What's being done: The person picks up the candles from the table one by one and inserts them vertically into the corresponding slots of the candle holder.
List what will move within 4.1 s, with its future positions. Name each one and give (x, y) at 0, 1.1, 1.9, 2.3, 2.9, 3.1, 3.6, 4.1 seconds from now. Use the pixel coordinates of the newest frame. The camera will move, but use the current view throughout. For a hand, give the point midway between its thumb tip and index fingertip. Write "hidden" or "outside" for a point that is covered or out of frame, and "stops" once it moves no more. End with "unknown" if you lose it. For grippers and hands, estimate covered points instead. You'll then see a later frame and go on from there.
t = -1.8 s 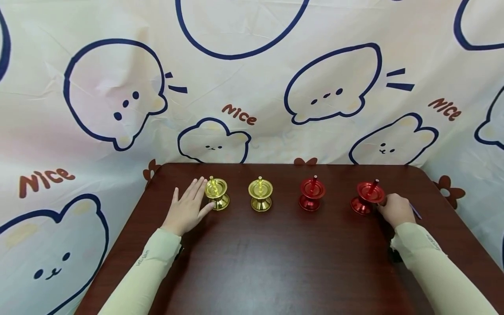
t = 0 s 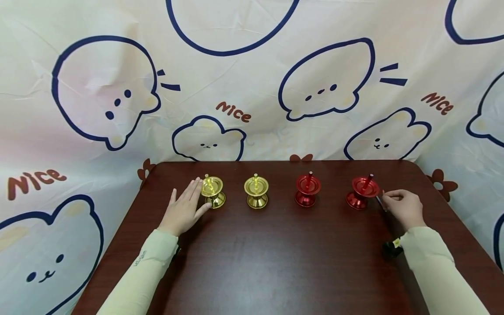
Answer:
red candle: (383, 194) (377, 198) (351, 199) (335, 198) (311, 195) (305, 193) (288, 192) (271, 190)
right hand: (378, 196) (372, 193) (344, 194) (329, 192) (307, 190) (300, 188) (282, 187) (266, 188)

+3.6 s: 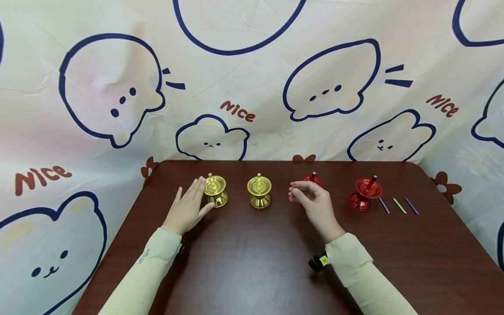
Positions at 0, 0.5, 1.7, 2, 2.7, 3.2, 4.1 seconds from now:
red candle: (291, 192) (275, 190) (245, 181) (241, 178) (229, 171) (218, 166) (211, 169)
right hand: (286, 187) (269, 188) (239, 178) (234, 176) (220, 168) (212, 162) (205, 165)

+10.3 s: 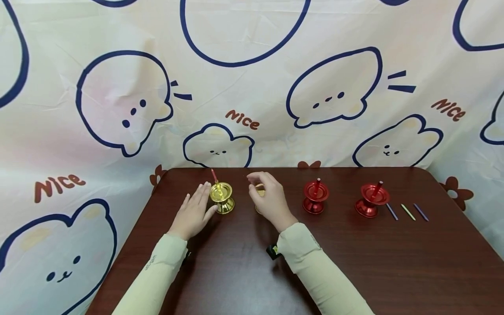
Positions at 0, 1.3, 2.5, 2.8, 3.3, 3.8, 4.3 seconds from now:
left hand: (209, 196) (238, 199) (250, 199) (251, 197) unknown
right hand: (243, 181) (306, 180) (376, 180) (392, 181) (395, 190) (386, 198) (384, 203)

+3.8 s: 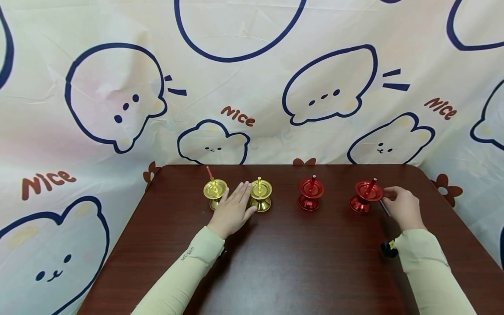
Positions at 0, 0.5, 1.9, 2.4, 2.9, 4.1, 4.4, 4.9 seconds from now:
right hand: (379, 195) (377, 200) (378, 206) (376, 204) (379, 202) (378, 200) stops

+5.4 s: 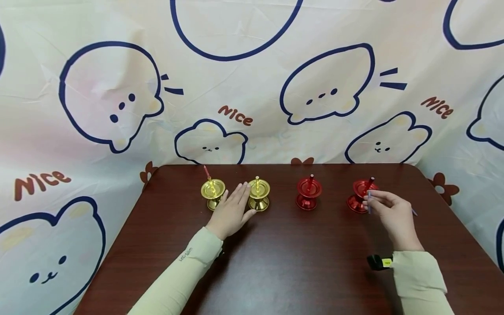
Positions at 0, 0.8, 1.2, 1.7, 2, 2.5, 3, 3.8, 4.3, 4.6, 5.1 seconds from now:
blue candle: (369, 202) (348, 198) (338, 196) (321, 194) (313, 192) (303, 189) (294, 187) (285, 179) (279, 174) (276, 171) (271, 170)
right hand: (363, 194) (341, 189) (331, 188) (314, 187) (307, 185) (297, 182) (288, 181) (278, 174) (273, 168) (270, 165) (265, 164)

